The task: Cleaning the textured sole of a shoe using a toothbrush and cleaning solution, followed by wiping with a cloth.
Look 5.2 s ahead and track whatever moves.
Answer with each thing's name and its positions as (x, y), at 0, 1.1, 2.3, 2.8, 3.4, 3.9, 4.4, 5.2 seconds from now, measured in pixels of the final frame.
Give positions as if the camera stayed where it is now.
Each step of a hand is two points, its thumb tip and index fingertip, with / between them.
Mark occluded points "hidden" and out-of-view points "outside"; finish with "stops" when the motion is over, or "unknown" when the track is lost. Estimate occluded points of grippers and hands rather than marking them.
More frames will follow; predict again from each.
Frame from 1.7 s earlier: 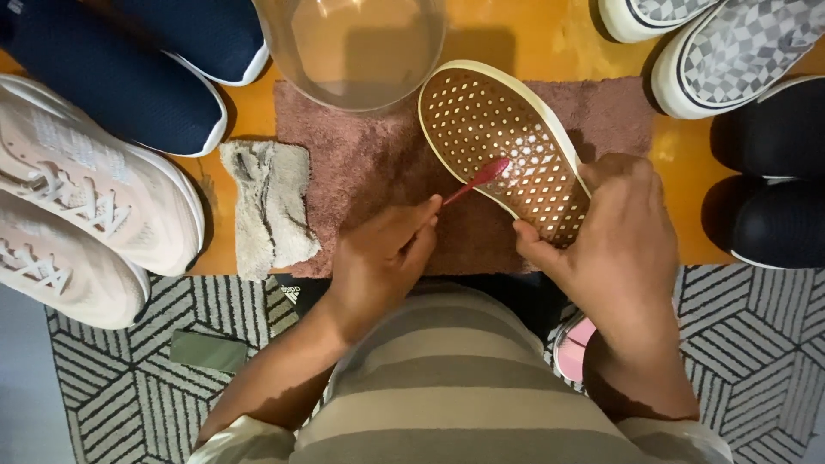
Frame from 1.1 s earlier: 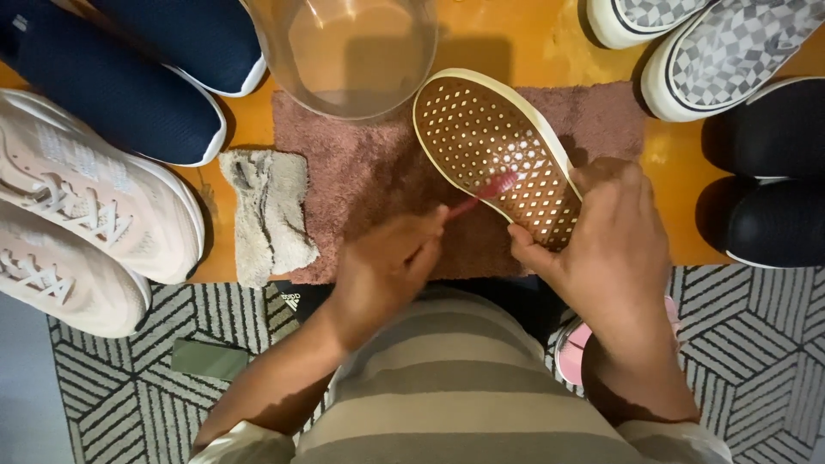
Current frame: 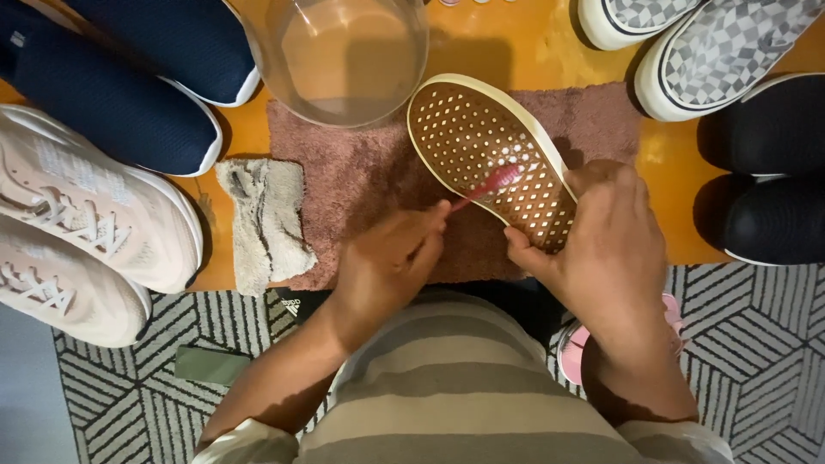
red toothbrush: (474, 195) (480, 184) (508, 200) (499, 187) (508, 196) (494, 176) (479, 158) (477, 157)
left hand: (436, 229)/(447, 206) (441, 223)/(448, 196) (462, 234)/(476, 207) (453, 220)/(466, 197) (463, 226)/(476, 202) (453, 210)/(464, 188) (443, 196)/(448, 169) (443, 191)/(450, 172)

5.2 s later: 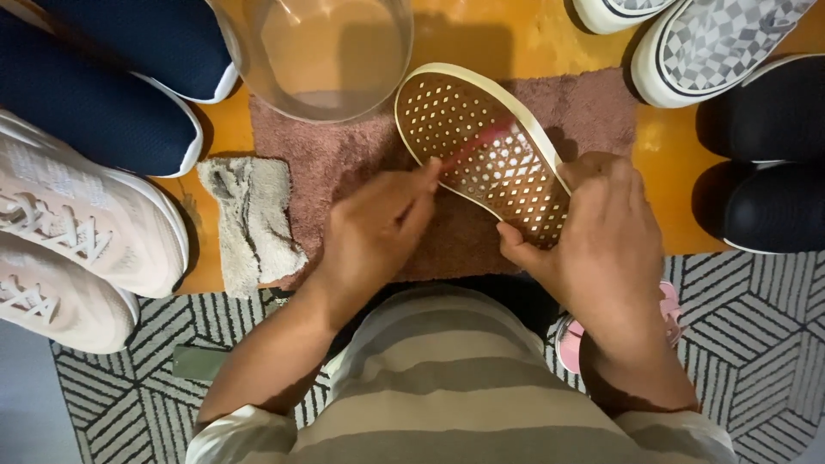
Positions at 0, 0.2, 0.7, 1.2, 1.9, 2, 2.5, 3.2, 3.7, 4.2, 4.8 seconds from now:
red toothbrush: (465, 152) (482, 169) (486, 176) (477, 165) (489, 174) (470, 153) (486, 174) (476, 163) (479, 170) (486, 185) (478, 178)
left hand: (431, 187)/(438, 168) (439, 204)/(450, 177) (444, 211)/(455, 186) (447, 197)/(454, 179) (451, 206)/(461, 189) (430, 190)/(436, 164) (451, 210)/(459, 193) (439, 201)/(444, 175) (441, 200)/(451, 184) (442, 221)/(452, 193) (437, 214)/(446, 191)

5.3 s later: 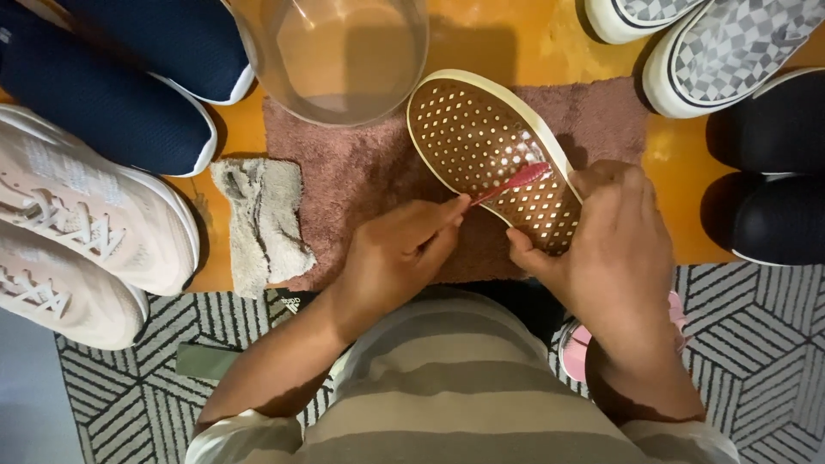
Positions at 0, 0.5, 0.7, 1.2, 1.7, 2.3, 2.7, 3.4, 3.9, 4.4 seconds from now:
red toothbrush: (496, 191) (488, 187) (466, 171) (465, 179) (470, 185) (452, 181) (463, 195) (455, 190) (466, 206) (466, 207)
left hand: (454, 226)/(463, 198) (450, 223)/(460, 197) (433, 207)/(437, 179) (431, 214)/(438, 189) (436, 225)/(445, 194) (422, 218)/(426, 191) (428, 226)/(438, 211) (419, 224)/(431, 207) (432, 239)/(440, 213) (431, 241)/(438, 219)

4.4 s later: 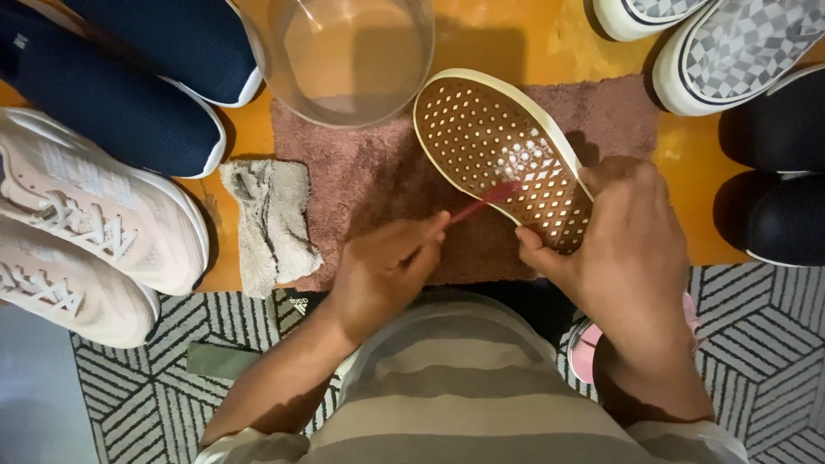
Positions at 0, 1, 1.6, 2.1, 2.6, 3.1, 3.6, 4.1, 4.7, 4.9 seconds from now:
red toothbrush: (473, 208) (447, 196) (446, 211) (432, 208) (430, 210) (447, 221) (457, 217) (453, 212) stops
left hand: (438, 242)/(445, 219) (418, 231)/(423, 206) (415, 241)/(425, 239) (405, 245)/(408, 219) (405, 245)/(406, 222) (420, 253)/(423, 230) (426, 252)/(431, 227) (422, 246)/(427, 221) (432, 248)/(435, 219) (424, 240)/(431, 219)

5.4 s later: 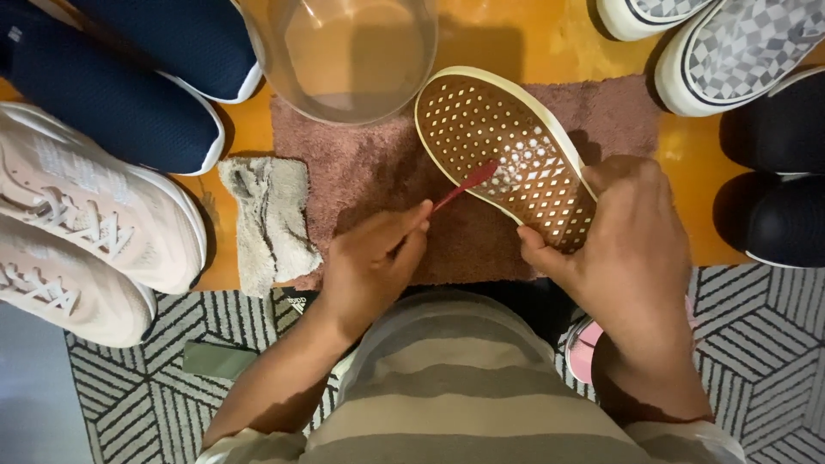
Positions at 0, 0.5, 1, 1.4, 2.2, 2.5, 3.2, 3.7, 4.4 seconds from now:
red toothbrush: (454, 193) (457, 201) (475, 213) (461, 198) (481, 214) (482, 212) (463, 185) (476, 197) (470, 185)
left hand: (424, 230)/(428, 204) (426, 231)/(433, 216) (437, 249)/(449, 222) (428, 231)/(435, 208) (441, 246)/(455, 222) (444, 246)/(456, 220) (431, 221)/(437, 196) (442, 232)/(450, 211) (443, 219)/(450, 213)

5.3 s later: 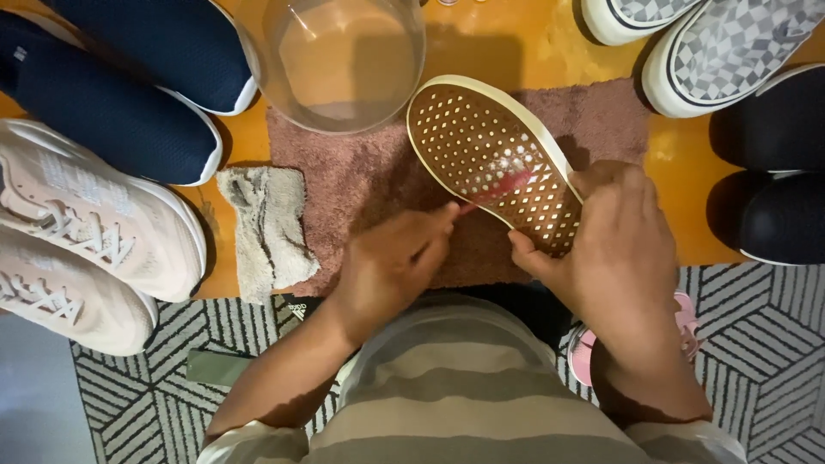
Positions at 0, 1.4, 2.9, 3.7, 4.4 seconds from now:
red toothbrush: (483, 197) (488, 175) (453, 200) (443, 214) (424, 208)
left hand: (449, 229)/(459, 210) (456, 210)/(461, 202) (423, 228)/(428, 240) (419, 240)/(419, 252) (397, 244)/(401, 224)

